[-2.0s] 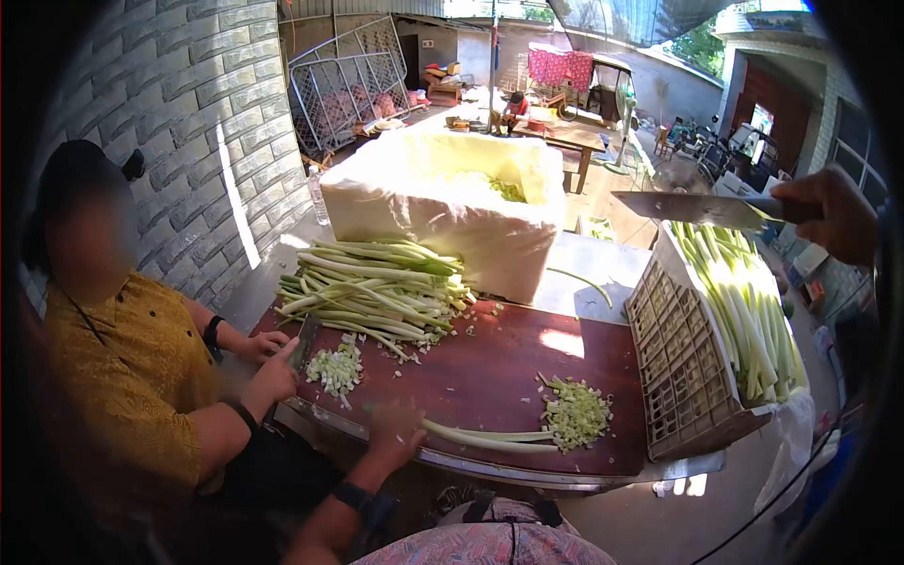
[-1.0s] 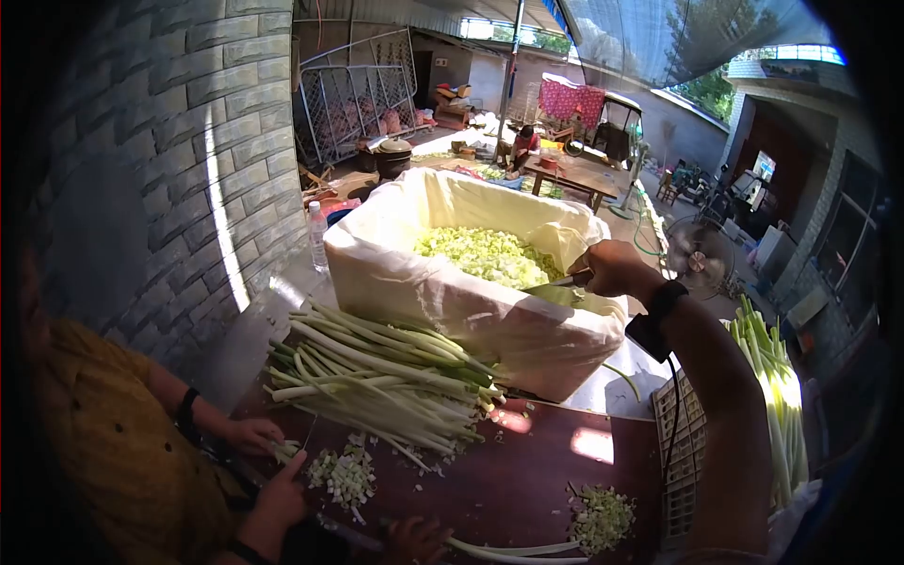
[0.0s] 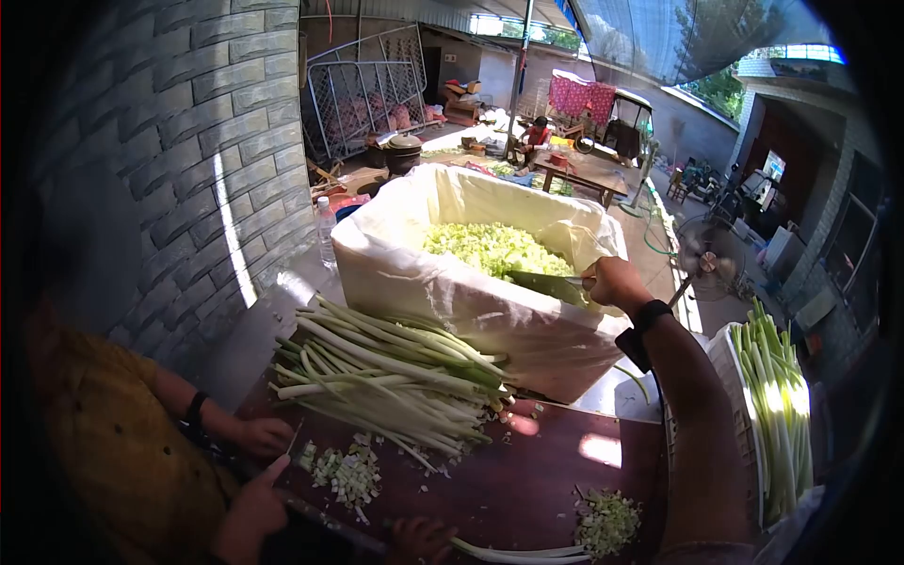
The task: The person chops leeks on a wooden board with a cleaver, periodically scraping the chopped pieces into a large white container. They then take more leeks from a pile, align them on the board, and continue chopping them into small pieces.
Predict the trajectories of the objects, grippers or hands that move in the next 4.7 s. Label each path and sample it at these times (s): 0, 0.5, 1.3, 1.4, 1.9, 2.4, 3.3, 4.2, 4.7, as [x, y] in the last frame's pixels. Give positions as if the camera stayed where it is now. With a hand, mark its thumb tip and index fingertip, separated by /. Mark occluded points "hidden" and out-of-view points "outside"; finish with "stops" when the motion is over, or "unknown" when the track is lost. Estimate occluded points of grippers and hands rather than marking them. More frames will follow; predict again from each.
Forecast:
steel cleaver with dark handle: [551, 287] [537, 288] [542, 260] [525, 257] [488, 238] [470, 238] [653, 311] outside outside
small bunch of leek stalks: hidden hidden [462, 542] [463, 542] [466, 544] [469, 546] [512, 555] [522, 551] [492, 534]
right hand: [590, 286]/[584, 280] [586, 288]/[577, 274] [578, 242]/[577, 244] [558, 241]/[560, 243] [519, 220]/[524, 223] [513, 240]/[517, 244] [697, 374]/[701, 340] outside outside

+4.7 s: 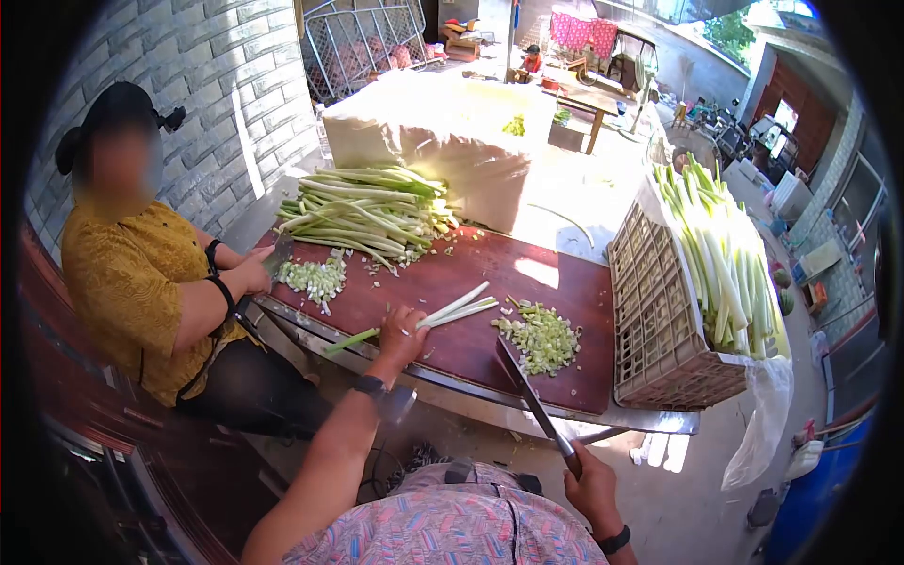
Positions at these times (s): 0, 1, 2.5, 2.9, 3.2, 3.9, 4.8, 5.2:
steel cleaver with dark handle: [528, 391] [465, 348] [598, 394] [594, 408] [579, 393] [528, 364] [529, 348] [577, 372]
small bunch of leek stalks: [424, 322] [440, 332] [448, 294] stops
left hand: [428, 331]/[425, 320] [443, 335]/[441, 332] [511, 341]/[515, 309] [523, 310]/[521, 304] [494, 306]/[493, 305] [484, 345]/[484, 342] [477, 337]/[483, 331] [514, 344]/[520, 320]
right hand: [565, 474]/[574, 444] [505, 413]/[506, 379] [590, 460]/[599, 445] [584, 481]/[597, 463] [580, 473]/[593, 450] [562, 434]/[567, 406] [562, 421]/[563, 391] [610, 441]/[609, 415]

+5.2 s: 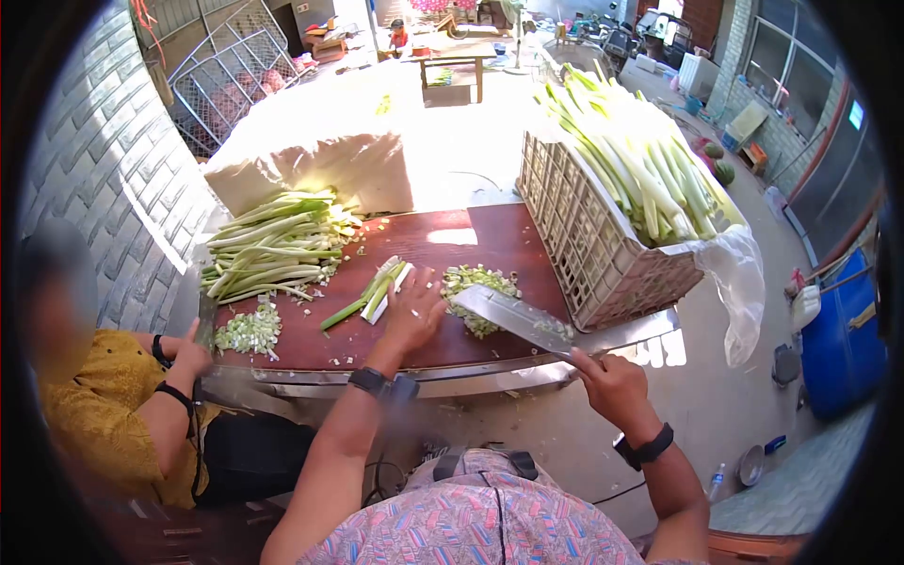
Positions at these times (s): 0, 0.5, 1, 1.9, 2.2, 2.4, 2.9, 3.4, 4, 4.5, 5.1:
steel cleaver with dark handle: [520, 321] [543, 311] [545, 317] [470, 329] [432, 252] [383, 189] [359, 137] [364, 128] [358, 122] [468, 173] [504, 293]
heap of chopped leek pieces: [480, 294] [480, 294] [480, 294] [435, 277] [404, 209] [368, 155] [353, 119] [351, 115] hidden hidden hidden
left hand: [451, 316]/[448, 291] [533, 365]/[546, 338] [486, 344]/[462, 286] [466, 298]/[452, 269] [433, 222]/[415, 194] [399, 160]/[384, 141] [374, 116]/[362, 107] [374, 125]/[376, 114] [356, 118]/[359, 121] [366, 147]/[366, 141] [445, 294]/[427, 259]
right hand: [584, 375]/[570, 351] [567, 379]/[575, 350] [565, 376]/[565, 362] [489, 367]/[482, 354] [461, 288]/[451, 284] [421, 206]/[414, 219] [391, 137]/[387, 150] [395, 129]/[388, 141] [406, 129]/[398, 140] [499, 229]/[502, 220] [526, 349]/[530, 340]

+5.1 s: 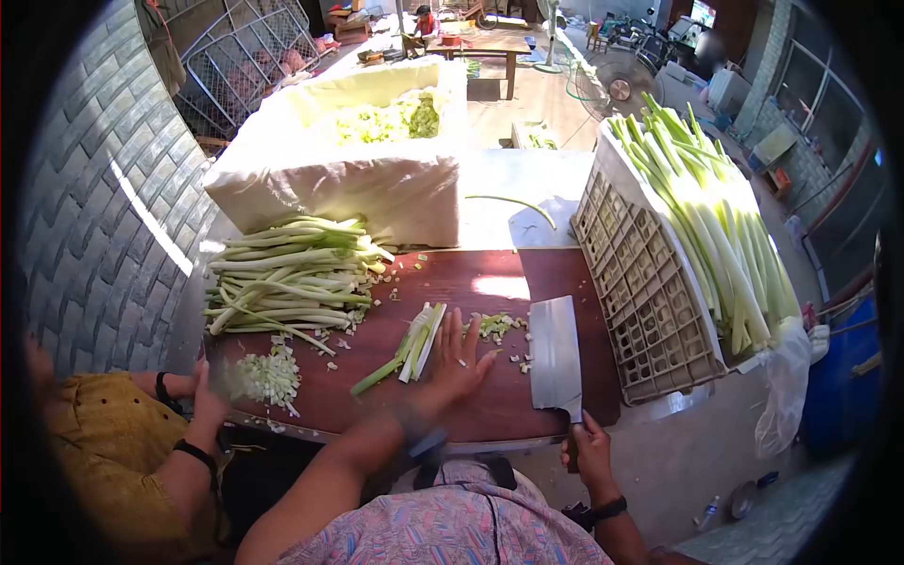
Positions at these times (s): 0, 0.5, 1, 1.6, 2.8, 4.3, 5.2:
steel cleaver with dark handle: [557, 359] [487, 360] [468, 219] [430, 168] [558, 341] [567, 350] [502, 410]
small bunch of leek stalks: [412, 346] [412, 346] [412, 346] [412, 346] [422, 352] [493, 368] [482, 375]
small scatter of chopped leek bits: [499, 329] [467, 321] [437, 174] hidden hidden hidden hidden
left hand: [492, 356]/[475, 316] [486, 340]/[472, 311] [476, 206]/[465, 171] [421, 126]/[419, 124] [438, 361]/[438, 337] [456, 375]/[450, 352] [441, 407]/[441, 395]
right hand: [574, 425]/[576, 410] [517, 414]/[510, 398] [528, 287]/[513, 275] [500, 208]/[485, 215] [576, 416]/[587, 387] [593, 417]/[600, 387] [572, 466]/[567, 434]

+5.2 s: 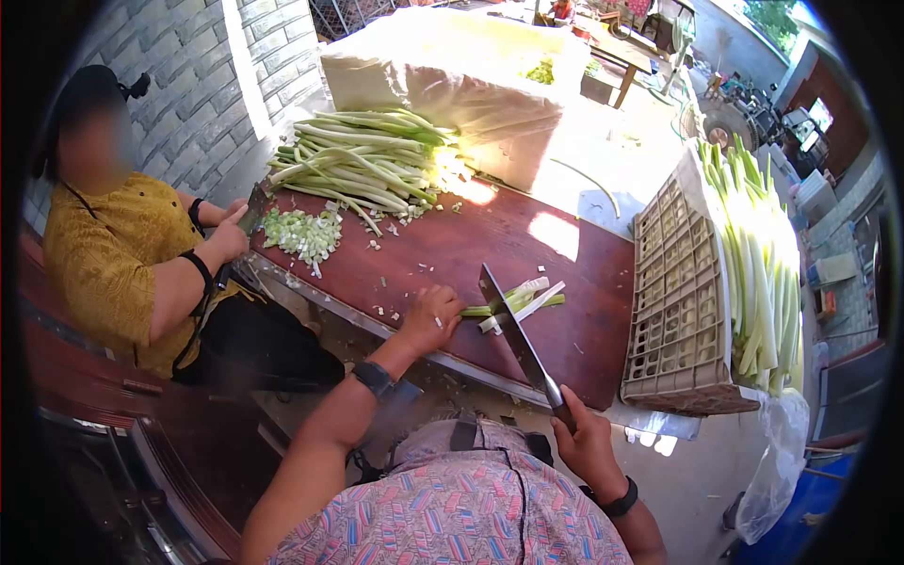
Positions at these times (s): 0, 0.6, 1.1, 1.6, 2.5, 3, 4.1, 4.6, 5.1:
steel cleaver with dark handle: [517, 336] [464, 289] [467, 276] [483, 312] [426, 308] [445, 312] [552, 289] [589, 316] [591, 315]
small bunch of leek stalks: [508, 304] [498, 307] [505, 297] [506, 303] [506, 303] [506, 303] [506, 303] [518, 301] [548, 302]
left hand: [458, 319]/[463, 308] [445, 325]/[446, 315] [423, 335]/[426, 325] [439, 332]/[448, 327] [435, 340]/[440, 332] [439, 339]/[437, 336] [450, 311]/[430, 288] [463, 274]/[458, 253] [533, 322]/[530, 278]
right hand: [555, 422]/[565, 386] [500, 368]/[507, 333] [496, 359]/[504, 325] [541, 391]/[543, 351] [489, 366]/[481, 329] [508, 377]/[503, 340] [575, 380]/[583, 350] [596, 387]/[600, 368] [597, 386]/[602, 365]

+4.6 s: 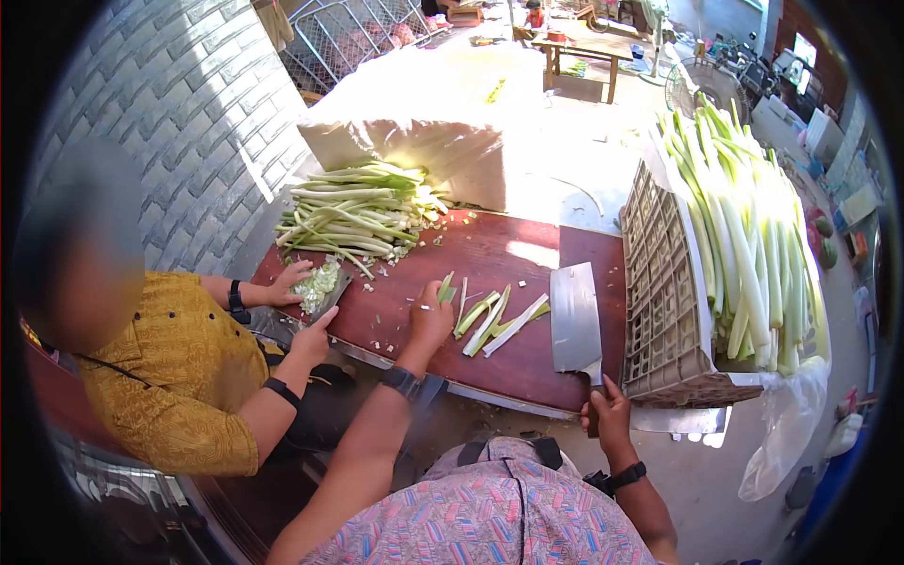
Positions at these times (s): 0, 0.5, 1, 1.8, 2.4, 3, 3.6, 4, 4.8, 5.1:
steel cleaver with dark handle: [576, 322] [577, 320] [536, 318] [534, 320] [528, 339] [526, 345] [521, 315] [521, 331] [526, 327] [520, 346]
small bunch of leek stalks: [487, 319] [519, 316] [509, 319] [502, 325] [507, 334] stops
left hand: [446, 302]/[439, 283] [521, 337]/[509, 294] [515, 340]/[507, 306] [510, 341]/[510, 323] [513, 345]/[516, 332] [514, 347]/[516, 343] [517, 356]/[515, 349] [518, 347]/[517, 344] stops
right hand: [592, 393]/[597, 372] [591, 392]/[598, 369] [577, 392]/[585, 360] [563, 401]/[573, 366] [559, 426]/[563, 391] [559, 433]/[555, 398] [552, 399]/[551, 367] [557, 425]/[559, 392] [556, 413]/[559, 380] [551, 434]/[551, 400]

